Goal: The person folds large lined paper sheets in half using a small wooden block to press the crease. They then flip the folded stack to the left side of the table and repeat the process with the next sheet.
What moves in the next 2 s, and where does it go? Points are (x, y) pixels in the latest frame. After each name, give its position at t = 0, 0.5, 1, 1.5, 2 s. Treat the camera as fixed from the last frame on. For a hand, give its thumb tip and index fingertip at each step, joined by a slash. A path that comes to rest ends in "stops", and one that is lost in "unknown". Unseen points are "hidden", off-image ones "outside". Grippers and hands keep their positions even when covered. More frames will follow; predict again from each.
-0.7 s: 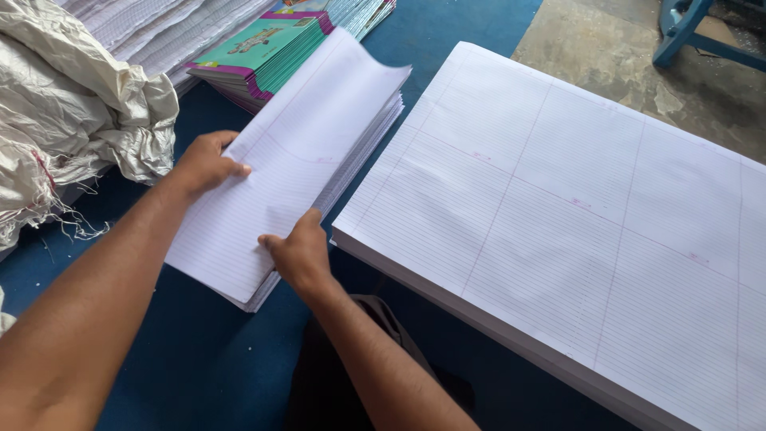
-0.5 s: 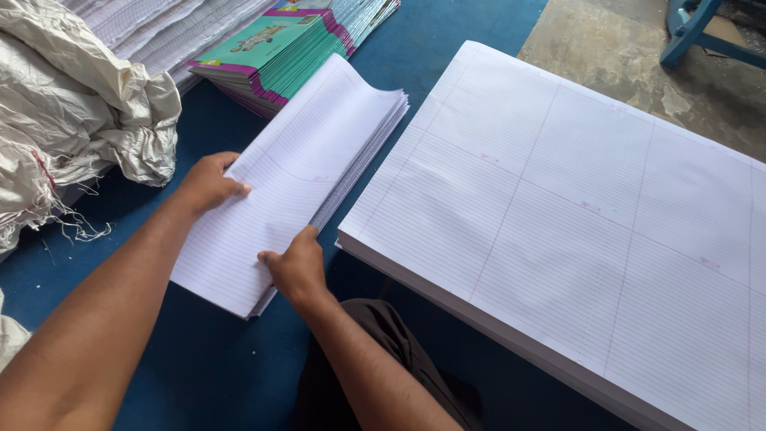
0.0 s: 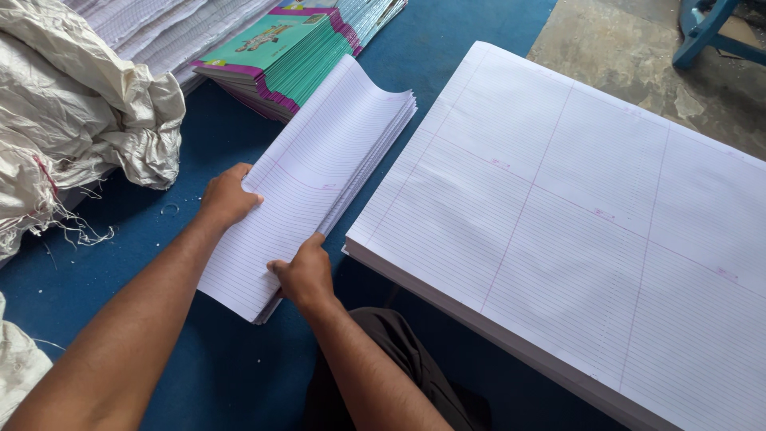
left hand: (261, 199)/(255, 174) (258, 198)/(249, 185) (265, 191)/(235, 152) (335, 150)/(333, 127) (473, 248)/(470, 235)
right hand: (271, 259)/(308, 244) (258, 259)/(327, 234) (268, 252)/(324, 216) (350, 225)/(366, 188) (507, 294)/(516, 278)

